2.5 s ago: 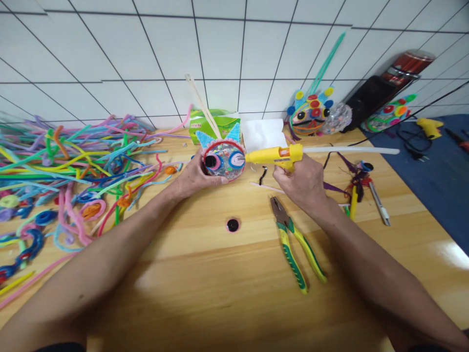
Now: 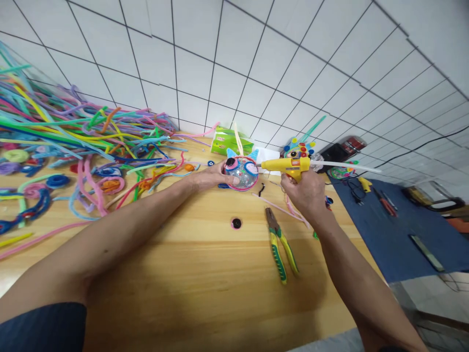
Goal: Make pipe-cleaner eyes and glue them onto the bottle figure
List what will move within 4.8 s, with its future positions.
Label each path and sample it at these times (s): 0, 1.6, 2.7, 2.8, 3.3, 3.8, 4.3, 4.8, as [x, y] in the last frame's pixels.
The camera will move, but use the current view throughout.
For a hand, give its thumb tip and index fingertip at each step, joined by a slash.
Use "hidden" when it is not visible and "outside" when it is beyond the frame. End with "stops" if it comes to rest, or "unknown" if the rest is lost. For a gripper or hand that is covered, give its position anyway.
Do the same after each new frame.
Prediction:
yellow hot glue gun: [291, 166] [310, 183] stops
black and pink pipe-cleaner eye: [236, 223] [236, 223] [274, 173] [267, 172] [259, 174] stops
left hand: [241, 184]/[245, 167] [245, 184]/[247, 164] [246, 190]/[251, 167] stops
right hand: [285, 175]/[288, 174] [297, 206]/[303, 203] [270, 178]/[274, 176] [266, 175]/[269, 174] [258, 178]/[260, 175] [255, 180]/[255, 173] [258, 179]/[257, 170] [258, 180]/[257, 174]

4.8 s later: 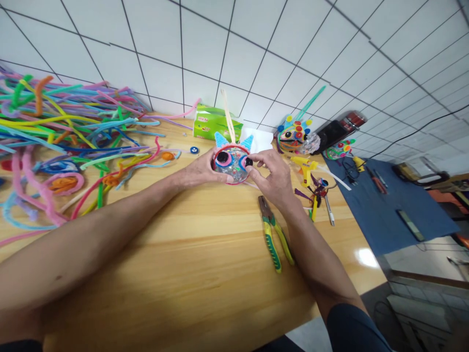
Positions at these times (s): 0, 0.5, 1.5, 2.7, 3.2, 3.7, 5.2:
bottle figure with blue ears: [232, 162] [232, 163] [228, 164] [229, 164] [228, 162] [227, 161] [227, 177]
black and pink pipe-cleaner eye: [248, 162] [249, 162] [249, 165] [248, 166] [244, 161] [244, 161] [247, 179]
left hand: [237, 182]/[239, 153] [237, 183]/[242, 153] [236, 183]/[234, 153] [236, 185]/[233, 153] [237, 181]/[232, 151] [238, 181]/[229, 153] [235, 200]/[225, 168]
right hand: [248, 166]/[246, 160] [248, 167]/[246, 159] [250, 169]/[248, 161] [250, 170]/[247, 162] [250, 173]/[252, 157] [449, 130]/[434, 137] [248, 187]/[248, 180]

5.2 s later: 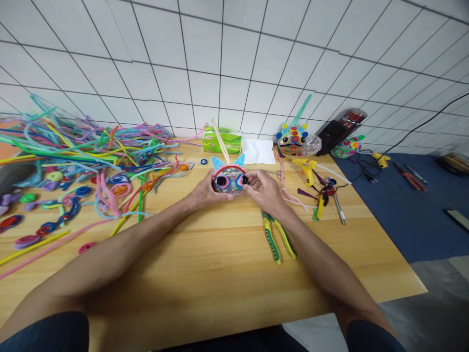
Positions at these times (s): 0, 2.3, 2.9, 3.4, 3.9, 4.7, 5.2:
bottle figure with blue ears: [230, 181] [228, 162] [228, 162] [228, 162] [228, 162] [223, 174] [230, 181]
black and pink pipe-cleaner eye: [244, 180] hidden hidden hidden hidden [231, 167] [243, 183]
left hand: [234, 197]/[227, 173] [300, 252]/[293, 224] [251, 222]/[254, 220] [240, 209]/[241, 213] [229, 190]/[229, 194] [228, 182]/[211, 159] [239, 195]/[223, 173]
right hand: [244, 186]/[244, 180] [274, 218]/[271, 210] [269, 199]/[269, 191] [254, 171]/[252, 173] [241, 164]/[248, 155] [232, 187]/[240, 172] [243, 183]/[241, 179]

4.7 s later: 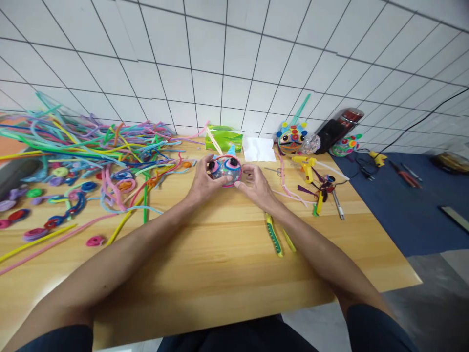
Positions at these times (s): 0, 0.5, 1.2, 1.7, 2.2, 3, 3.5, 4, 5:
bottle figure with blue ears: [225, 170] [233, 177] stops
black and pink pipe-cleaner eye: [233, 163] [245, 178] stops
left hand: [231, 177]/[214, 156] [241, 191]/[226, 169] [237, 189]/[229, 169] [230, 185]/[231, 169] [225, 178]/[230, 169] [228, 180]/[230, 169] [228, 177]/[227, 168] [231, 178]/[231, 168] [230, 177]/[231, 167]
right hand: [235, 182]/[242, 168] [245, 178]/[244, 174] [244, 180]/[243, 174] [245, 181]/[244, 175] [244, 182]/[244, 175] [247, 177]/[251, 171] stops

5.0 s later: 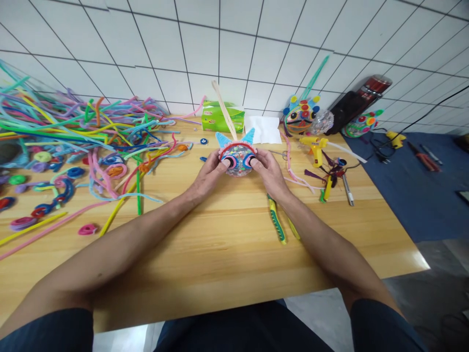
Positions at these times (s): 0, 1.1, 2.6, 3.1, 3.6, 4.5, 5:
bottle figure with blue ears: [237, 159] [241, 136] [229, 129] stops
black and pink pipe-cleaner eye: [251, 160] [252, 138] [240, 129] stops
long pale pink pipe cleaner: hidden [289, 180] [289, 180] [289, 180] [289, 180] [279, 175] [258, 192]
left hand: [230, 161]/[231, 149] [247, 150]/[232, 129] [332, 238]/[324, 199] [209, 195]/[187, 209] [281, 285]/[274, 239] [245, 223]/[246, 213] [240, 209]/[240, 182]
right hand: [251, 159]/[252, 151] [255, 132]/[250, 133] [256, 186]/[250, 185] [288, 245]/[277, 239] unknown

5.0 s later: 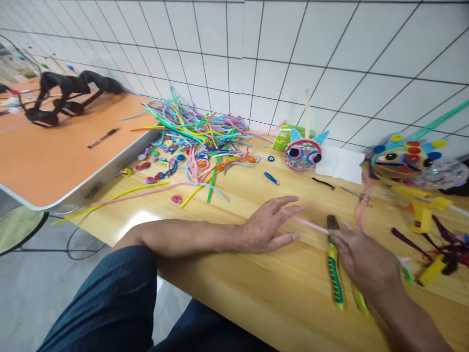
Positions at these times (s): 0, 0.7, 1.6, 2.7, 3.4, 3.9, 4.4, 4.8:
long pale pink pipe cleaner: [322, 230] [325, 217] [340, 162] [236, 128] hidden hidden hidden hidden
left hand: [298, 239]/[305, 210] [289, 218]/[283, 224] [292, 223]/[281, 230] [260, 129]/[262, 149] [202, 102]/[203, 111] [197, 143]/[203, 137] [198, 141]/[203, 140] [193, 125]/[196, 126]
right hand: [336, 237]/[327, 234] [363, 220]/[359, 221] [397, 196]/[394, 192] [389, 227]/[382, 229] [376, 232]/[374, 234] [371, 233]/[367, 234] [366, 234]/[363, 234] [365, 234]/[363, 234]

